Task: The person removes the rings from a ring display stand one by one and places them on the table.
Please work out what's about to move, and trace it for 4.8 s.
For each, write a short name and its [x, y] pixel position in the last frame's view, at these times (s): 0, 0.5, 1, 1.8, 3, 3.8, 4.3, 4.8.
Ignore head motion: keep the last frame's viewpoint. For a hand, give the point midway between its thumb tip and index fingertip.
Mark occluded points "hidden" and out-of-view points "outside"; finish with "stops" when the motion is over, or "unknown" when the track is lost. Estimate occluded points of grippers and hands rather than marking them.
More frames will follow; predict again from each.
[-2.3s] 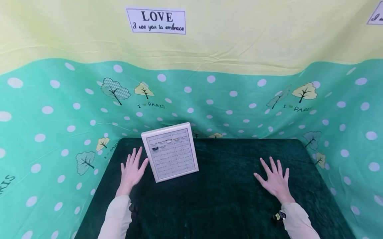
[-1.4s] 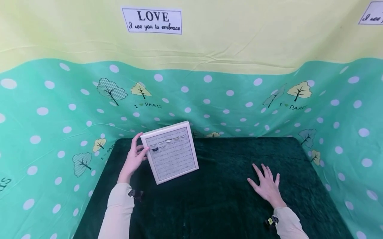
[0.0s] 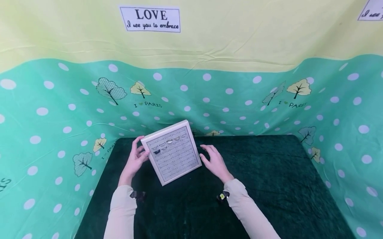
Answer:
thin silver ring: [184, 137] [184, 137] [184, 137] [184, 137] [184, 138] [192, 146] [200, 154] [210, 158]
right hand: [198, 151] [188, 141] [181, 136] [180, 137] [182, 139] [190, 148] [198, 156] [208, 160]

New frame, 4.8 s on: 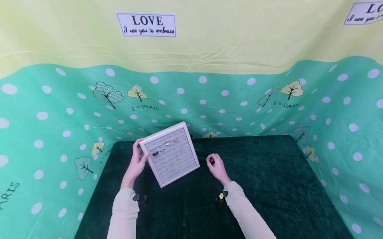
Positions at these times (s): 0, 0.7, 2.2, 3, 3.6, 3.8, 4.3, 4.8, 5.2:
thin silver ring: [207, 159] [220, 160] [231, 159] stops
right hand: [205, 161] [218, 161] [232, 159] [216, 160] [202, 159] [199, 159] [195, 159] [192, 155] [183, 147]

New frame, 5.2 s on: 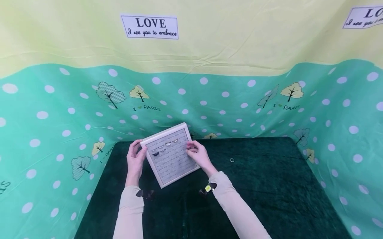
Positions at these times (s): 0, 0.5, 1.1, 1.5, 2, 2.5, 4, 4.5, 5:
gold ring: [175, 141] [175, 141] [176, 142] [175, 143] [176, 144] [179, 144] [203, 153] [214, 154] [225, 157]
right hand: [184, 148] [177, 142] [174, 143] [174, 143] [175, 144] [178, 146] [202, 153] [213, 155] [224, 159]

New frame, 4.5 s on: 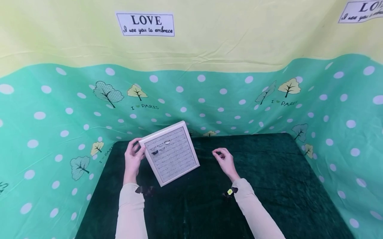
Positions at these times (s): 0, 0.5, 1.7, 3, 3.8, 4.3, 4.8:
gold ring: [212, 152] [224, 155] [232, 163] stops
right hand: [212, 153] [223, 156] [231, 164] [233, 164] [216, 165] [202, 160] [189, 152]

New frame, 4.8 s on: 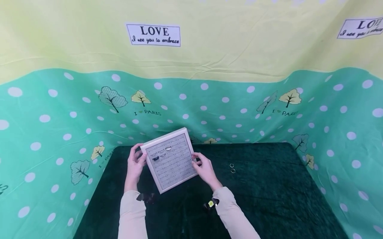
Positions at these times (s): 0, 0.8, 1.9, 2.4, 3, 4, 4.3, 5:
silver ring with white top: [169, 149] [169, 149] [168, 150] [171, 153] [175, 158] [192, 161] [197, 163] [208, 169]
right hand: [189, 158] [171, 151] [166, 152] [168, 155] [173, 161] [189, 163] [195, 165] [207, 171]

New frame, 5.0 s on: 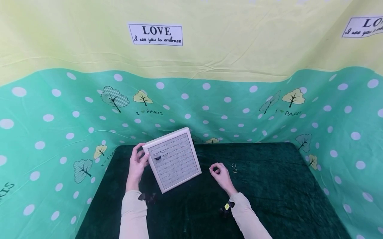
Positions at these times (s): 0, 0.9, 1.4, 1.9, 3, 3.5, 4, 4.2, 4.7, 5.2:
silver ring with white top: [210, 169] [227, 166] [235, 165] [238, 165] stops
right hand: [209, 171] [226, 168] [234, 167] [238, 167] [238, 166] [228, 166] [213, 170] [208, 170] [199, 168] [189, 165]

